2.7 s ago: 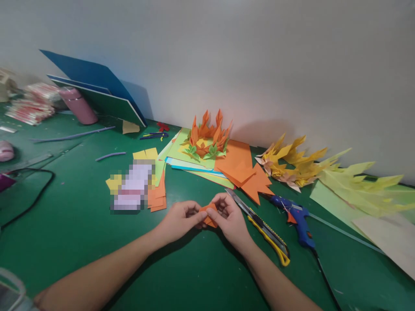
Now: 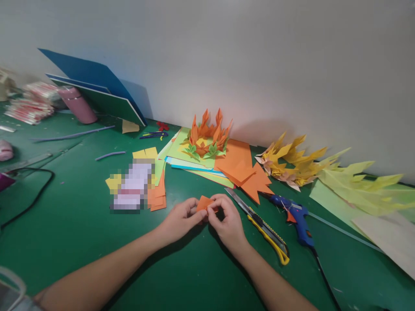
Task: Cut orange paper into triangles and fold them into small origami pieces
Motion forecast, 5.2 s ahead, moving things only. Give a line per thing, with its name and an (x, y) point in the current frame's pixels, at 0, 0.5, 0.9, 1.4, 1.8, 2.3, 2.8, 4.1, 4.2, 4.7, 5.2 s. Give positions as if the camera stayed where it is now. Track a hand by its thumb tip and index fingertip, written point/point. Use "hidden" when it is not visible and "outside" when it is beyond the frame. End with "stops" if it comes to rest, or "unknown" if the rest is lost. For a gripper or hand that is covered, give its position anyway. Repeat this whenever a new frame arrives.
left hand: (209, 210)/(202, 216) (209, 211)/(200, 214) (207, 210)/(201, 214) (206, 207)/(201, 211) (206, 210)/(200, 216) (208, 207)/(202, 216) (202, 206)/(197, 205) (199, 207)/(196, 204) (202, 208)/(198, 203) (202, 212)/(195, 206) (205, 208)/(197, 205)
right hand: (210, 208)/(209, 213) (209, 209)/(211, 208) (208, 208)/(215, 199) (208, 208)/(216, 198) (206, 211)/(212, 200) (206, 209)/(213, 199) (207, 208)/(212, 202) (201, 218)/(199, 204) (203, 218)/(200, 206) (197, 223)/(195, 206) (211, 207)/(201, 200)

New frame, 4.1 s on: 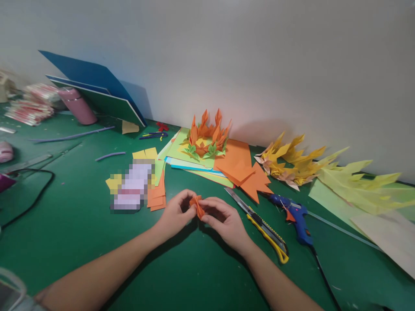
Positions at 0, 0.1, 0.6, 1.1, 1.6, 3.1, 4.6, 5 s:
small folded orange paper piece: (197, 206) (198, 207) (199, 209) (202, 205) (202, 205) (206, 211) (204, 215) (203, 215)
left hand: (199, 207)/(196, 204) (201, 207)/(198, 203) (202, 212)/(195, 206) (204, 208)/(196, 204) (205, 208)/(198, 203) (205, 212)/(203, 212) (203, 208)/(200, 214) (204, 205)/(198, 212)
right hand: (201, 218)/(198, 204) (202, 218)/(199, 205) (197, 223)/(195, 206) (211, 207)/(201, 200) (210, 210)/(201, 204) (207, 209)/(206, 209) (201, 215)/(207, 218) (200, 214)/(207, 219)

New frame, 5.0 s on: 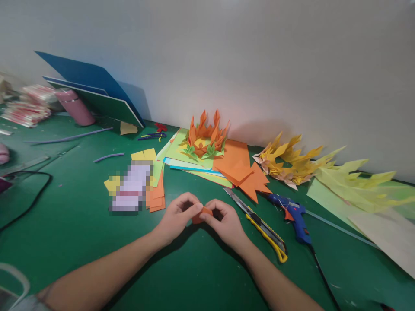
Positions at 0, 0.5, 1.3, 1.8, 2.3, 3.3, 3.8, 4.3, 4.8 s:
small folded orange paper piece: (202, 215) (202, 209) (201, 207) (202, 203) (200, 203) (203, 205) stops
left hand: (203, 205)/(197, 212) (207, 212)/(201, 207) (206, 210)/(198, 201) (199, 201)/(201, 201) (201, 203)/(202, 202) (204, 212)/(208, 205) (203, 211)/(210, 203) (203, 210)/(208, 205) (206, 210)/(205, 204)
right hand: (199, 214)/(206, 219) (205, 208)/(209, 215) (204, 208)/(207, 203) (207, 207)/(203, 207) (202, 214)/(199, 212) (205, 206)/(208, 213) (206, 206)/(210, 213) (205, 206)/(213, 211) (206, 207)/(216, 209)

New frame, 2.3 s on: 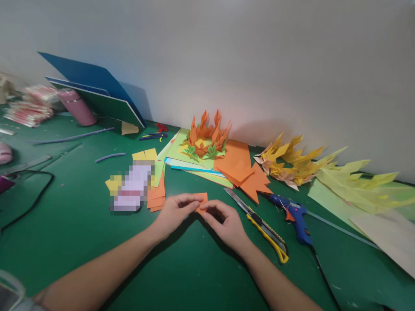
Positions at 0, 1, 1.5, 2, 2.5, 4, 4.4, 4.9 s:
left hand: (202, 204)/(203, 202) (205, 212)/(209, 205) (204, 211)/(210, 203) (204, 210)/(209, 205) (207, 210)/(206, 204) (205, 204)/(194, 195) (208, 211)/(196, 193) (207, 211)/(196, 195)
right hand: (203, 214)/(200, 212) (206, 206)/(209, 213) (207, 206)/(211, 213) (206, 206)/(214, 211) (207, 207)/(217, 209) (205, 210)/(211, 203) (206, 207)/(214, 207) (204, 208)/(214, 210)

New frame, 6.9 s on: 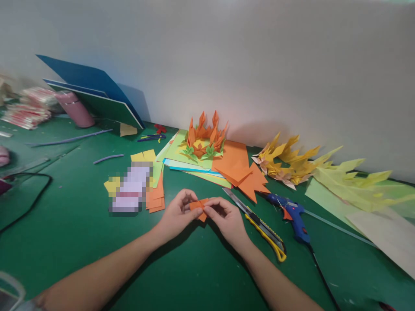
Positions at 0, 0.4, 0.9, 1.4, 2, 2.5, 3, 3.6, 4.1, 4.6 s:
left hand: (206, 210)/(195, 202) (203, 209)/(203, 210) (204, 211)/(200, 203) (205, 214)/(194, 199) (207, 216)/(196, 204) (205, 211)/(195, 202) (205, 209)/(193, 198) (205, 210)/(194, 200) (204, 211)/(200, 210) (205, 212)/(198, 215)

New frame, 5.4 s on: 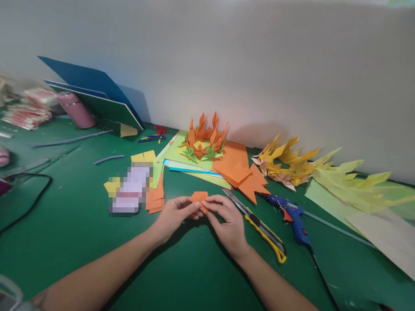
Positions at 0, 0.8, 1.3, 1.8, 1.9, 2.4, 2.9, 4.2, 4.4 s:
left hand: (205, 205)/(201, 210) (206, 205)/(203, 209) (206, 211)/(203, 213) (208, 215)/(204, 212) (208, 214)/(204, 213) (208, 213)/(204, 212) (210, 216)/(200, 214) (206, 210)/(202, 209) (206, 209)/(200, 212)
right hand: (208, 209)/(200, 206) (206, 207)/(205, 212) (205, 207)/(207, 214) (205, 209)/(208, 216) (205, 208)/(208, 214) (205, 208)/(213, 207) (205, 210)/(213, 202) (205, 207)/(210, 203) (204, 208)/(210, 205)

